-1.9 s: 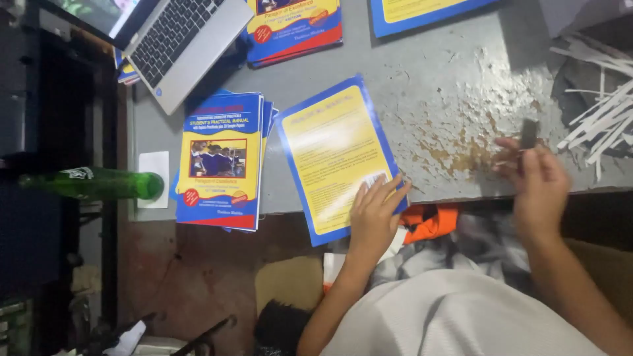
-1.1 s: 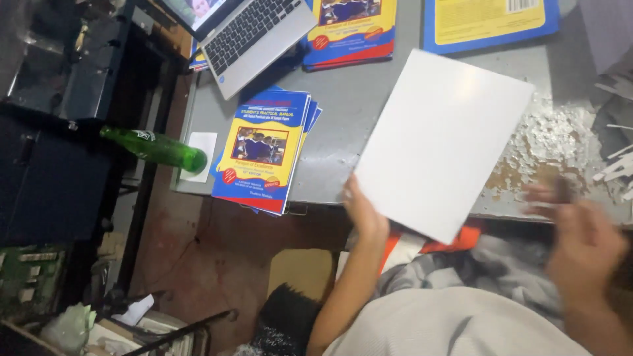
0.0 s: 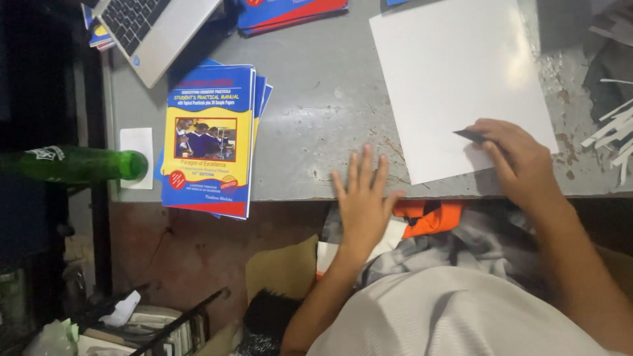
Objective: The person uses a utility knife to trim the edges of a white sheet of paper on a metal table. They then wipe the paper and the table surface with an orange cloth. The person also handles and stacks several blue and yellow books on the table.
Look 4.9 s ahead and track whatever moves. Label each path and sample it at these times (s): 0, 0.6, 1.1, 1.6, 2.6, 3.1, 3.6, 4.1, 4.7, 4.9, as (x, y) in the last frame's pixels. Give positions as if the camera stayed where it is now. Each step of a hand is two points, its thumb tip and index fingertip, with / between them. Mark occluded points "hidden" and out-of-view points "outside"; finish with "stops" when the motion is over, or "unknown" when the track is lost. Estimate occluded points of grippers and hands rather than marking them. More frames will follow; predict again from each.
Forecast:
blue and yellow book cover sheet with white reverse: (462, 87) (482, 85) (484, 98) (483, 97) (481, 101) (483, 102) (485, 102) (485, 103) (485, 103) (482, 98)
small dark knife blade: (469, 135) (448, 171) (443, 170) (441, 173) (443, 175) (447, 182) (448, 188) (453, 195) (456, 185) (447, 181)
left hand: (402, 188)/(382, 153) (442, 135)/(443, 95) (443, 135)/(441, 96) (442, 135)/(441, 99) stops
right hand: (489, 143)/(475, 132) (471, 196)/(456, 169) (468, 194)/(449, 170) (463, 198)/(445, 174) (471, 208)/(446, 180) (471, 220)/(449, 187) (467, 224)/(450, 195) (467, 232)/(456, 202) (468, 214)/(463, 190) (459, 207)/(452, 185)

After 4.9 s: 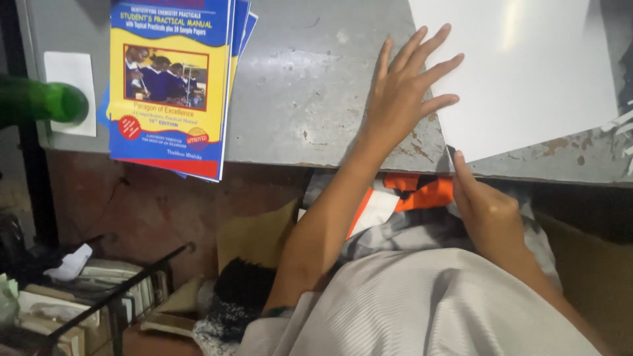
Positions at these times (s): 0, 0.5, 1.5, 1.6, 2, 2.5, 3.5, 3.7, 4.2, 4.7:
blue and yellow book cover sheet with white reverse: (514, 59) (515, 63) (513, 63) (512, 61) (514, 43) (517, 51) (515, 58) (520, 55) (520, 62) (514, 67)
small dark knife blade: (451, 153) (452, 158) (499, 114) (502, 110) (528, 86) (530, 84) (452, 151) (453, 152) (452, 148) (452, 145)
left hand: (454, 98)/(462, 57) (453, 98)/(463, 57) (451, 98)/(460, 56) (451, 97)/(459, 56) (475, 187)/(484, 138) (464, 200)/(448, 135) (459, 87)/(458, 39) (462, 85)/(461, 38) (468, 106)/(461, 39) (468, 104)/(460, 39)
right hand: (459, 183)/(458, 159) (464, 194)/(456, 168) (468, 224)/(463, 185) (471, 216)/(468, 181) (528, 102)/(540, 72) (529, 103)/(541, 73) (461, 175)/(460, 153) (462, 174)/(461, 153) (466, 174)/(456, 154) (462, 167)/(456, 150)

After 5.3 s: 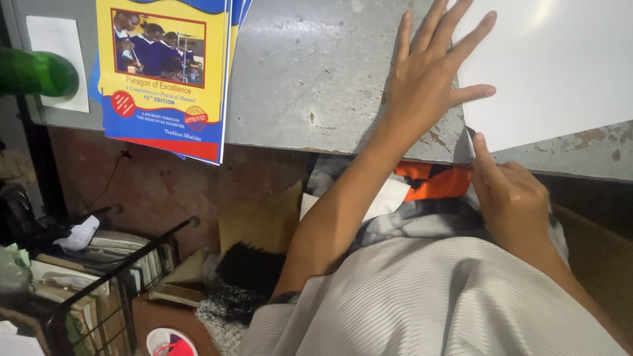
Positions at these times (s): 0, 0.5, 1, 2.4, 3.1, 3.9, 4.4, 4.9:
blue and yellow book cover sheet with white reverse: (549, 51) (545, 60) (544, 56) (561, 46) (553, 48) (546, 49) (546, 44) (552, 43)
small dark knife blade: (471, 136) (472, 145) (471, 148) (473, 153) (471, 152) (469, 156) stops
left hand: (494, 90)/(491, 16) (493, 92)/(491, 16) (493, 88)/(489, 17) (489, 119)/(509, 60) (487, 120)/(506, 62) (485, 120)/(503, 62) stops
right hand: (482, 160)/(477, 141) (480, 175)/(476, 152) (481, 180)/(475, 158) (478, 178)/(480, 158) (476, 176)/(478, 159) (476, 181)/(473, 164) (475, 179)/(473, 162) (474, 187)/(475, 167)

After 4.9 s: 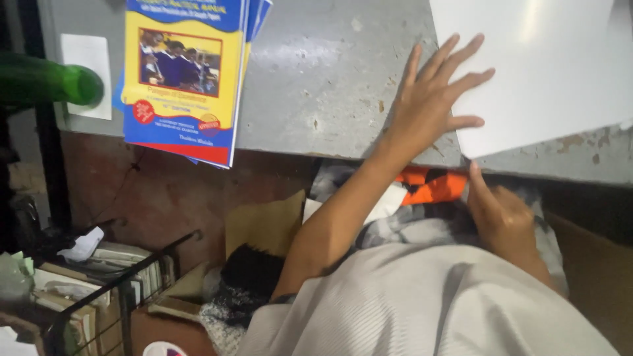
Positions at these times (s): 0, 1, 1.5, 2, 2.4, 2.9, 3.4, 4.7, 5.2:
blue and yellow book cover sheet with white reverse: (536, 57) (533, 38) (541, 42) (546, 38) (540, 40) (536, 51) (540, 48) (427, 83) (427, 83)
small dark knife blade: (467, 161) (528, 114) (566, 85) (569, 84) (565, 81) (562, 85) (572, 79) (616, 99) (616, 99)
orange cloth with white and grey parts: (432, 189) (432, 189) (432, 189) (432, 189) (432, 189) (432, 189) (432, 189) (417, 236) (375, 281)
left hand: (479, 126)/(492, 73) (478, 125)/(492, 75) (436, 143)/(414, 87) (522, 219)/(554, 215) (474, 218)/(470, 151) (481, 177)/(480, 109) (463, 183)/(499, 147) (351, 249)/(361, 233) (321, 291)/(335, 276)
right hand: (473, 189)/(473, 169) (479, 207)/(477, 182) (571, 105)/(580, 74) (578, 103)/(584, 71) (573, 102)/(582, 71) (570, 106)/(577, 74) (580, 103)/(592, 67) (518, 238)/(542, 215) (483, 225)/(496, 202)

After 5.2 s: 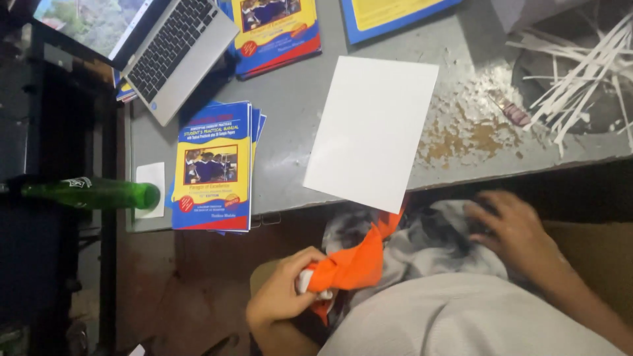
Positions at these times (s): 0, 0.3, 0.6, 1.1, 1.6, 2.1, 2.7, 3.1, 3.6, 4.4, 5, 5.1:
blue and yellow book cover sheet with white reverse: (372, 132) (372, 132) (372, 132) (372, 132) (372, 132) (372, 132) (372, 132) (363, 121) (363, 121) (350, 128) stops
orange cloth with white and grey parts: (354, 263) (351, 259) (348, 259) (345, 249) (407, 254) (380, 274) (414, 224) (367, 214) (397, 199) (389, 199) (409, 189) (408, 190)
left hand: (321, 290)/(329, 273) (331, 290)/(330, 272) (328, 288)/(336, 267) (341, 276)/(348, 256) (391, 295)/(400, 270) (343, 280)/(335, 270) (367, 223)/(372, 216) (327, 185)/(317, 163) (348, 176)/(317, 158) (336, 189)/(320, 165) (335, 191)/(319, 171) (336, 190)/(319, 171)
right hand: (473, 235)/(474, 212) (514, 236)/(503, 229) (553, 241)/(557, 229) unknown

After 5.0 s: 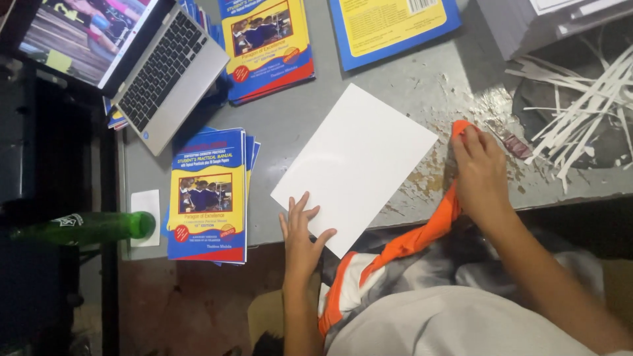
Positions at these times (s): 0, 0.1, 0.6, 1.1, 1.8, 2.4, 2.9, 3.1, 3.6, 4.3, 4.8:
blue and yellow book cover sheet with white reverse: (354, 168) (355, 168) (360, 165) (336, 189) (312, 136) (363, 174) (365, 171) (363, 172) (364, 174) (368, 167) (375, 204)
orange cloth with white and grey parts: (415, 237) (415, 239) (425, 238) (423, 237) (425, 233) (419, 241) (385, 226) (416, 204) (430, 234) (429, 233) (440, 227)
left hand: (338, 232)/(320, 210) (338, 231)/(321, 210) (350, 257)/(321, 207) (277, 244)/(284, 231) (299, 207)/(298, 198) (321, 218)/(293, 199) (329, 218)/(313, 198) (329, 218)/(313, 198) (324, 219)/(312, 199) (325, 225)/(330, 229) (335, 237)/(338, 225)
right hand: (464, 166)/(453, 141) (465, 165)/(457, 140) (469, 169)/(466, 143) (480, 173)/(465, 145) (471, 171)/(461, 144) (467, 178)/(449, 144) (334, 211)/(326, 189) (368, 150)/(374, 125) (457, 170)/(472, 151) (474, 172)/(469, 150) (473, 169)/(469, 149)

